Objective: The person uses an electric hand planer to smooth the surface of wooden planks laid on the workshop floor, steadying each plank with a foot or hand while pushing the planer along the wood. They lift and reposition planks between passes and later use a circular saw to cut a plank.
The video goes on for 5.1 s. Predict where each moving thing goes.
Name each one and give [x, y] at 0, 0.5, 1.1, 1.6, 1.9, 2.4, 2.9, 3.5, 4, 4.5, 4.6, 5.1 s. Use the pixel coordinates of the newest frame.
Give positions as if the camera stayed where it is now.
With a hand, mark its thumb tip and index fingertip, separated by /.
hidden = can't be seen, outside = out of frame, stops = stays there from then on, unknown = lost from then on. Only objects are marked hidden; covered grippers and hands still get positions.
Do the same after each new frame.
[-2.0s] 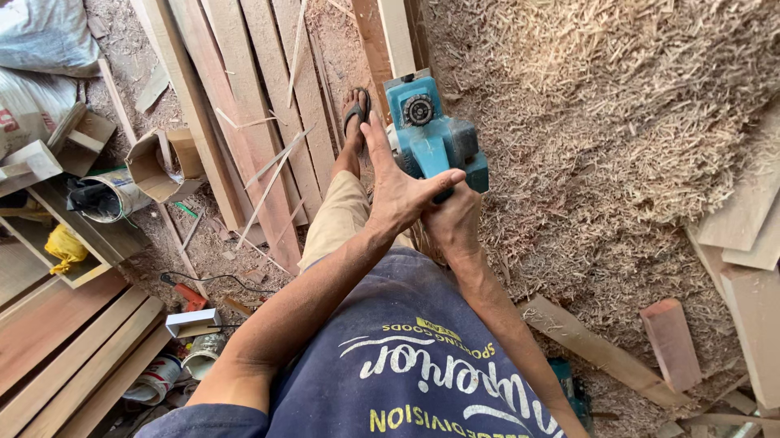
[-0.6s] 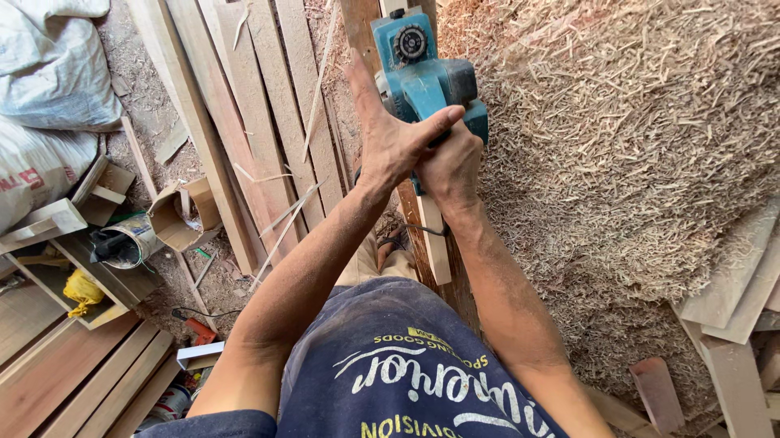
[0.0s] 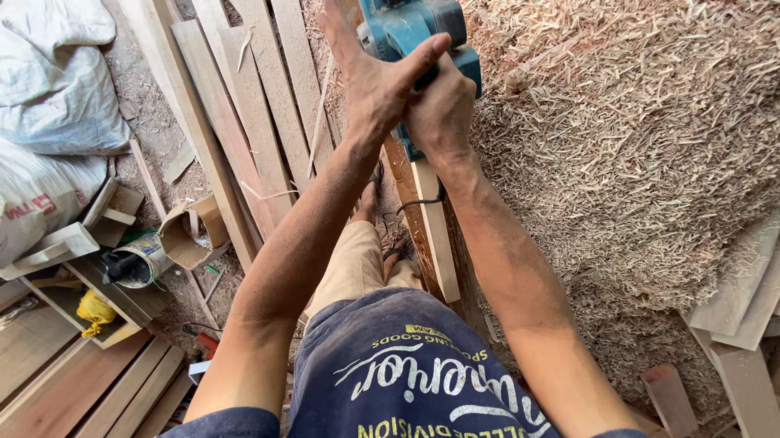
teal electric hand planer: [417, 34] [415, 26] [506, 358] [526, 407] [526, 393] [522, 393] [520, 391] [514, 393] [510, 388] [518, 374] [520, 378] [517, 381]
pale wooden plank: [420, 164] [420, 164] [404, 129] [427, 170] [443, 153] [444, 165] [445, 218] [444, 275] [449, 287] [493, 269] [498, 270] [492, 284]
right hand: [398, 60]/[417, 64] outside/[391, 17] [506, 398]/[513, 396] outside outside/[529, 436] outside/[526, 437] [525, 436]/[526, 432] [518, 437]/[521, 432] [514, 431]/[516, 428] [507, 416]/[519, 404] [509, 423]/[515, 420] [500, 429]/[504, 424]

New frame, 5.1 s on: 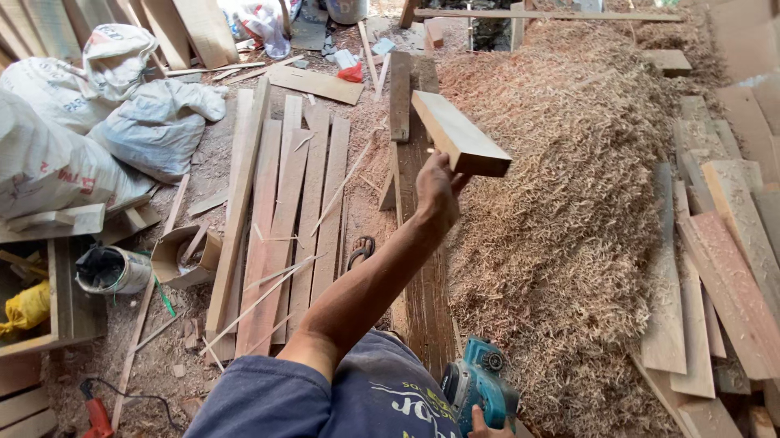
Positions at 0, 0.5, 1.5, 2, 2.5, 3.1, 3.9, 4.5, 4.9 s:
teal electric hand planer: [480, 389] [472, 419] [578, 366] stops
pale wooden plank: [457, 131] [399, 182] [366, 135] [390, 159] [399, 169] [399, 185] stops
teal and silver circular saw with guide fence: outside outside outside outside outside [449, 234] [425, 228] [426, 210] [425, 188]
left hand: [446, 155]/[452, 146] [405, 245]/[406, 233] [430, 236]/[415, 214] [437, 234]/[425, 207] [448, 224]/[421, 200] [428, 188]/[421, 209] [405, 232]/[418, 206] [403, 218]/[415, 194] [401, 197]/[415, 175]
right hand: [459, 419]/[464, 394] [484, 425]/outside outside unknown

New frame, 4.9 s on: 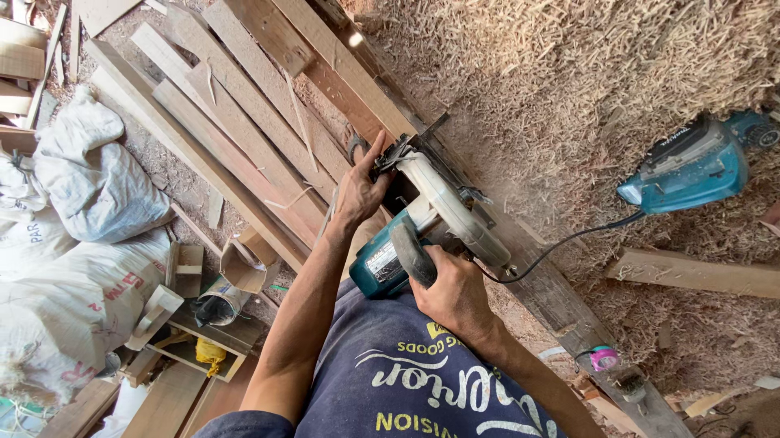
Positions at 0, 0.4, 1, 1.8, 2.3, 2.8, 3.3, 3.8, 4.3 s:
teal and silver circular saw with guide fence: [424, 227] [400, 201] [360, 165] [300, 102] [262, 65] [217, 21] outside outside outside
left hand: [388, 174]/[380, 129] [368, 147]/[355, 97] [331, 113]/[315, 63] [276, 57]/outside [243, 21]/outside outside outside outside outside
right hand: [410, 274]/[421, 254] [383, 251]/[395, 229] [337, 209]/[350, 191] [265, 145]/[281, 126] [218, 106]/[238, 90] [163, 62]/[187, 45] [102, 13]/outside outside outside

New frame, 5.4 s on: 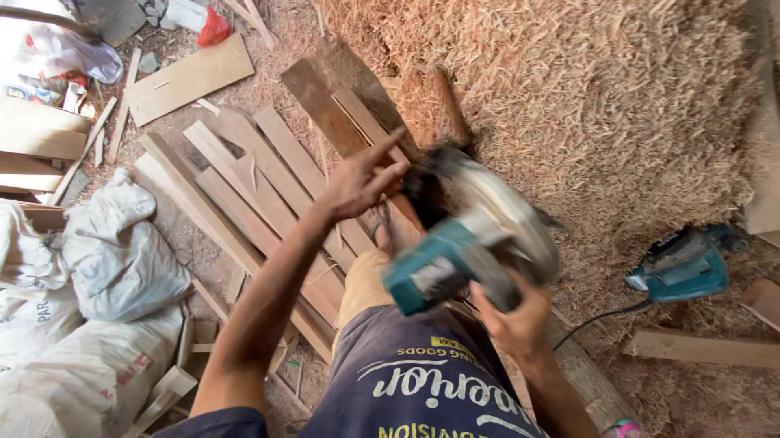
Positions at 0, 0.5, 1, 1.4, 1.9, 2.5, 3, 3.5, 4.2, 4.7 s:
pale wooden plank: [392, 148] [477, 221] [498, 256] [470, 265] [432, 190] [432, 198] [412, 181] stops
teal and silver circular saw with guide fence: [475, 237] [633, 412] [650, 426] [663, 422] [651, 404] [556, 379] [535, 365] [533, 369] [528, 366] [515, 351]
left hand: [404, 185]/[400, 130] [482, 244]/[486, 205] [477, 243]/[500, 238] [469, 269]/[459, 252] [471, 211]/[437, 192] [469, 201]/[418, 190] [504, 318]/[477, 277] [492, 319]/[485, 280] [494, 321]/[484, 281] [478, 304]/[474, 272]
right hand: [478, 290]/[485, 274] [630, 435]/[650, 424] outside outside/[665, 434] [645, 434]/[656, 424] [555, 410]/[559, 391] [537, 404]/[543, 391] [538, 410]/[543, 399] [526, 406]/[534, 400] [515, 393]/[522, 385]

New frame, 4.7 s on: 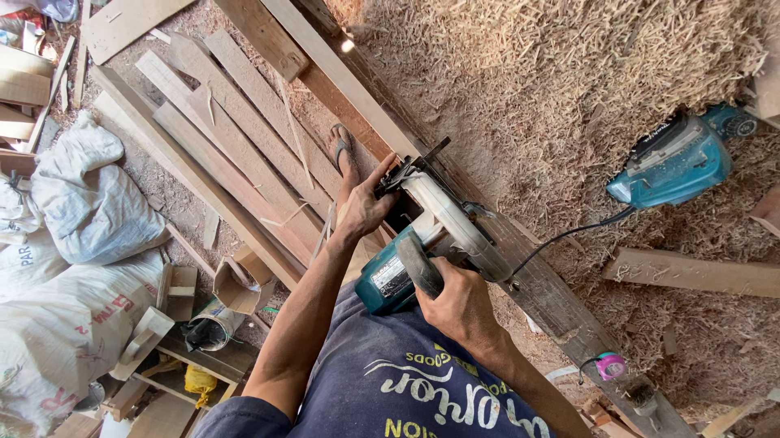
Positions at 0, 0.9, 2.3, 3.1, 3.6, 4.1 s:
teal and silver circular saw with guide fence: [429, 241] [371, 185] [278, 90] [230, 36] outside outside
left hand: [395, 195]/[389, 154] [346, 142]/[329, 92] [265, 56]/outside [218, 7]/outside outside outside
right hand: [416, 282]/[427, 274] [347, 214]/[362, 209] [242, 112]/[261, 109] [177, 50]/[200, 45] outside outside

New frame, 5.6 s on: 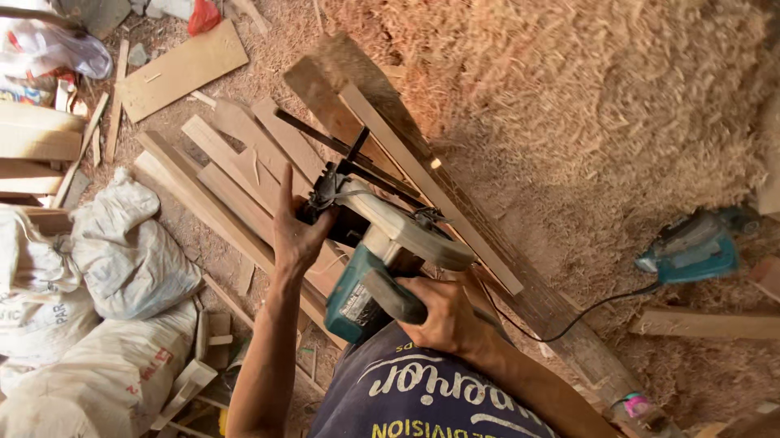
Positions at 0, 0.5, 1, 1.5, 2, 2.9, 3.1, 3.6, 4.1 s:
teal electric hand planer: [692, 247] [692, 247] [692, 247] [692, 247] [692, 247] [687, 322] [597, 351] [574, 330] [517, 261]
pale wooden plank: [429, 186] [429, 186] [430, 225] [484, 230] [488, 248] [522, 267] [527, 269] [523, 265] [508, 254]
teal and silver circular saw with guide fence: [384, 255] [594, 377] [693, 412] [688, 384] [707, 389] [737, 421] stops
left hand: [331, 210]/[284, 163] [423, 267]/[392, 240] [467, 250]/[452, 241] [518, 265]/[475, 257] [522, 284]/[468, 285] [530, 271]/[502, 246] [517, 266]/[500, 239] [495, 254]/[496, 237] [427, 203]/[435, 181]
right hand: [395, 313]/[396, 284] [559, 412]/[571, 392] [661, 405]/[674, 406] [679, 391]/[692, 390] [710, 353]/[728, 346] [687, 334]/[696, 328] [608, 371]/[614, 364] [580, 346]/[590, 345] [521, 274]/[532, 270]

